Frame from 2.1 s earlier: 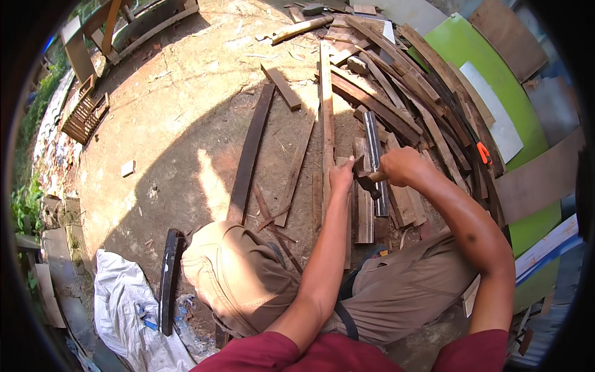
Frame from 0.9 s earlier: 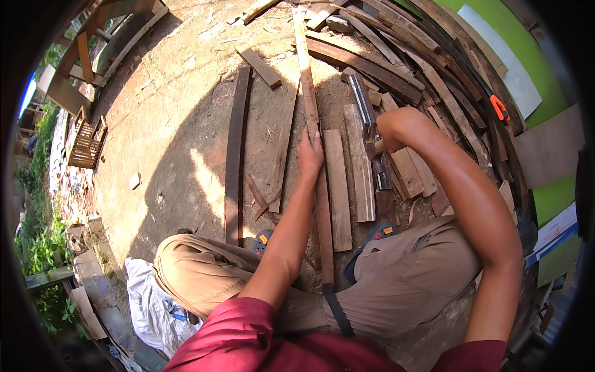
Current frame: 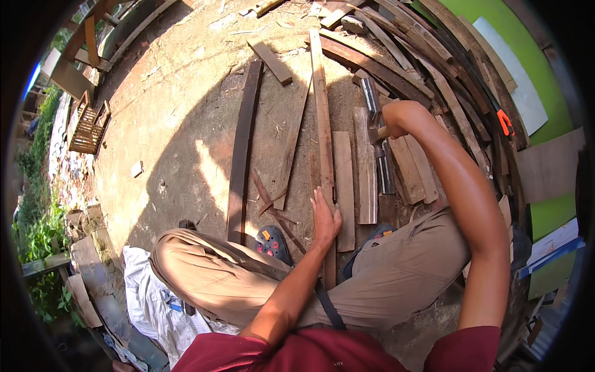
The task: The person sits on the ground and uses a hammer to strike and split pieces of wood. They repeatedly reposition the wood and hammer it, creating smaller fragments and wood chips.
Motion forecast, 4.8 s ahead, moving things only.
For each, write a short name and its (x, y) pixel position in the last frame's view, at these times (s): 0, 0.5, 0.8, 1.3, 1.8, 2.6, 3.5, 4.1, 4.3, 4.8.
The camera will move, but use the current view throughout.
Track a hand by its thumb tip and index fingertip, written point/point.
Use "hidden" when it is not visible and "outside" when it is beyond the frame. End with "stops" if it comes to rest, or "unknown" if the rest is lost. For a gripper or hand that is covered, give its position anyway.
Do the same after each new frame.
claw hammer with wooden handle: (379, 133) (366, 139) (365, 148) (354, 141) (346, 144) (367, 126) (330, 110) (332, 128) (355, 162) (376, 153)
long wooden plank: (325, 158) (329, 161) (329, 158) (320, 168) (321, 168) (323, 164) (322, 169) (322, 172) (322, 172) (316, 162)
left hand: (337, 210)/(318, 189) (344, 170)/(315, 154) (340, 180)/(318, 158) (332, 205)/(311, 184) (330, 187)/(313, 179) (327, 186)/(317, 179) (322, 189)/(315, 181) (318, 189)/(314, 180) (318, 186)/(314, 177) (342, 146)/(342, 145)
right hand: (392, 138)/(395, 129) (385, 139)/(391, 132) (372, 146)/(377, 138) (344, 134)/(361, 127) (334, 84)/(357, 90) (362, 110)/(359, 125) (322, 91)/(324, 106) (319, 114)/(323, 126) (347, 145)/(344, 155) (365, 132)/(371, 147)

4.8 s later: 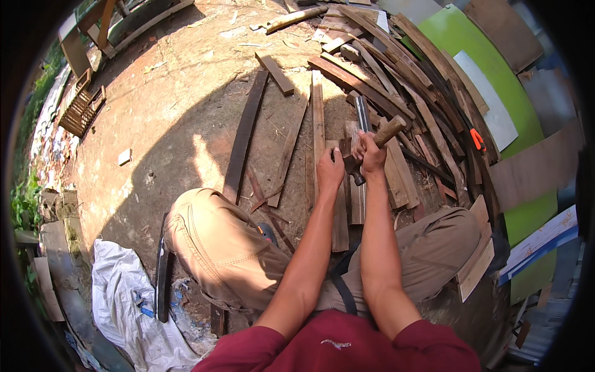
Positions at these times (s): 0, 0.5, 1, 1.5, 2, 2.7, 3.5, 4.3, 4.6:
claw hammer with wooden handle: (370, 149) (359, 153) (354, 152) (358, 142) (318, 143) (356, 173) (337, 172) (339, 143) (331, 143)
left hand: (337, 147)/(335, 149) (333, 161)/(335, 160) (331, 158)/(330, 162) (321, 144)/(329, 153) (276, 135)/(298, 139) (265, 171)/(281, 162) (293, 165)/(299, 166) (306, 167)/(305, 172) (307, 168)/(307, 174)
right hand: (360, 132)/(365, 145) (347, 139)/(360, 151) (338, 135)/(353, 146) (347, 121)/(350, 131) (333, 151)/(326, 137) (337, 176)/(341, 179) (329, 176)/(332, 187) (334, 149)/(341, 154) (324, 149)/(325, 157)

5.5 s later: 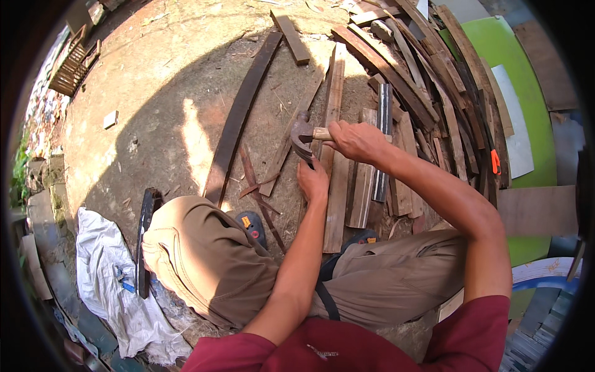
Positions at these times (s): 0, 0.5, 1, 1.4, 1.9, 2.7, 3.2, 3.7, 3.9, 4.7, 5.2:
claw hammer with wooden handle: (318, 135) (348, 126) (375, 115) (344, 127) (357, 124) (361, 116) (333, 142) (352, 125) (343, 121) (349, 123) (339, 135)
right hand: (332, 139)/(345, 129) (350, 136)/(363, 130) (374, 123)/(384, 121) (347, 140)/(359, 135) (362, 138)/(374, 133) (362, 129)/(375, 125) (345, 146)/(358, 139) (353, 136)/(365, 132) (348, 133)/(361, 129) (354, 132)/(365, 128) (345, 140)/(357, 132)

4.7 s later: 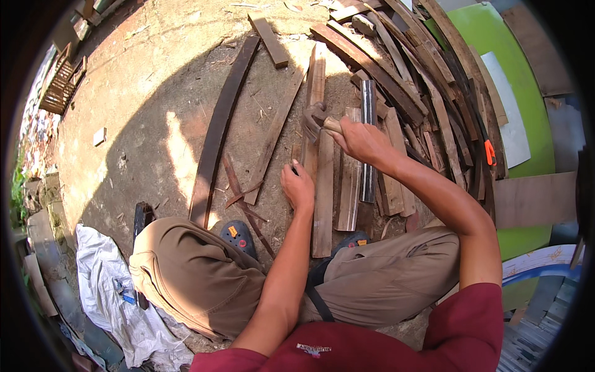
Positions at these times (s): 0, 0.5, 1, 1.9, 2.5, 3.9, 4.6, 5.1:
claw hammer with wooden handle: (329, 125) (319, 138) (350, 109) (364, 157) (359, 153) (331, 92) (354, 77) (355, 77)
left hand: (297, 160)/(296, 168) (299, 158)/(297, 166) (303, 159)/(301, 168) (320, 168)/(300, 155) (313, 159)/(295, 138) (319, 166)/(295, 144) stops
right hand: (334, 134)/(347, 128) (325, 143)/(338, 133) (353, 117)/(364, 116) (375, 167)/(377, 164) (369, 159)/(370, 156) (328, 102)/(342, 98) (346, 85)/(361, 86) (349, 83)/(361, 87)

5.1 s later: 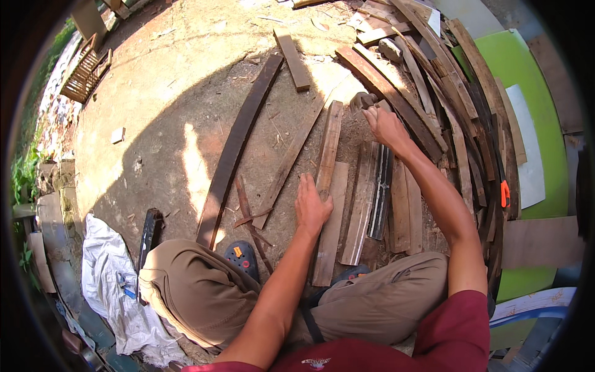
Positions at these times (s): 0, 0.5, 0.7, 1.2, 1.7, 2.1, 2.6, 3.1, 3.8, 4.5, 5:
claw hammer with wooden handle: (371, 109) (358, 153) (351, 151) (344, 119) (348, 88) (347, 97) (346, 100) (385, 186) (410, 237) (410, 201) (405, 221)
long wooden plank: (322, 193) (320, 191) (317, 190) (315, 191) (317, 189) (316, 195) (303, 205) (301, 228) (320, 242) stops
left hand: (329, 196)/(307, 173) (331, 195)/(308, 172) (332, 195)/(310, 172) (330, 196)/(308, 174) (331, 196)/(308, 173) (330, 196)/(308, 173) (328, 182)/(310, 172) (334, 165)/(334, 167) (389, 179)/(402, 185) (362, 169)/(371, 178) (361, 177)/(365, 179)
right hand: (365, 115)/(377, 119) (353, 143)/(345, 147) (351, 139)/(336, 138) (335, 118)/(344, 120) (338, 81)/(351, 92) (353, 44)/(349, 66) (345, 59)/(346, 77) (400, 112)/(405, 133) (410, 175)/(423, 201) (388, 154)/(408, 177) (375, 205)/(404, 212)

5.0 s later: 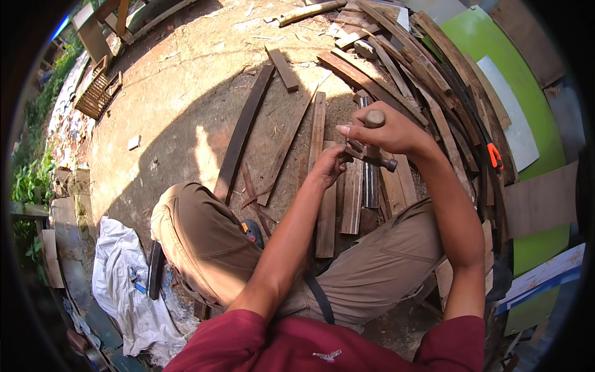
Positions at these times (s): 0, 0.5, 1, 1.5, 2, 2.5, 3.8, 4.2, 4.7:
claw hammer with wooden handle: (372, 145) (367, 143) (370, 127) (390, 132) (403, 161) (427, 186) (415, 162) (410, 150) (402, 181)
long wooden plank: (314, 167) (314, 167) (312, 181) (309, 187) (320, 185) (315, 188) (324, 170) (326, 185) (311, 202)
left hand: (346, 145)/(350, 147) (326, 129)/(332, 136) (322, 168)/(306, 156) (310, 165)/(306, 160) (311, 163)/(318, 162) (304, 144)/(323, 159) (328, 106)/(310, 108) (341, 149)/(318, 124) (333, 151)/(307, 127)
right hand: (343, 133)/(371, 141) (349, 138)/(376, 143) (345, 137)/(368, 140) (361, 145)/(389, 150) (369, 168)/(385, 170) (392, 183)/(417, 194) (383, 163)/(406, 178) (379, 158)/(405, 164) (373, 188)/(392, 193)

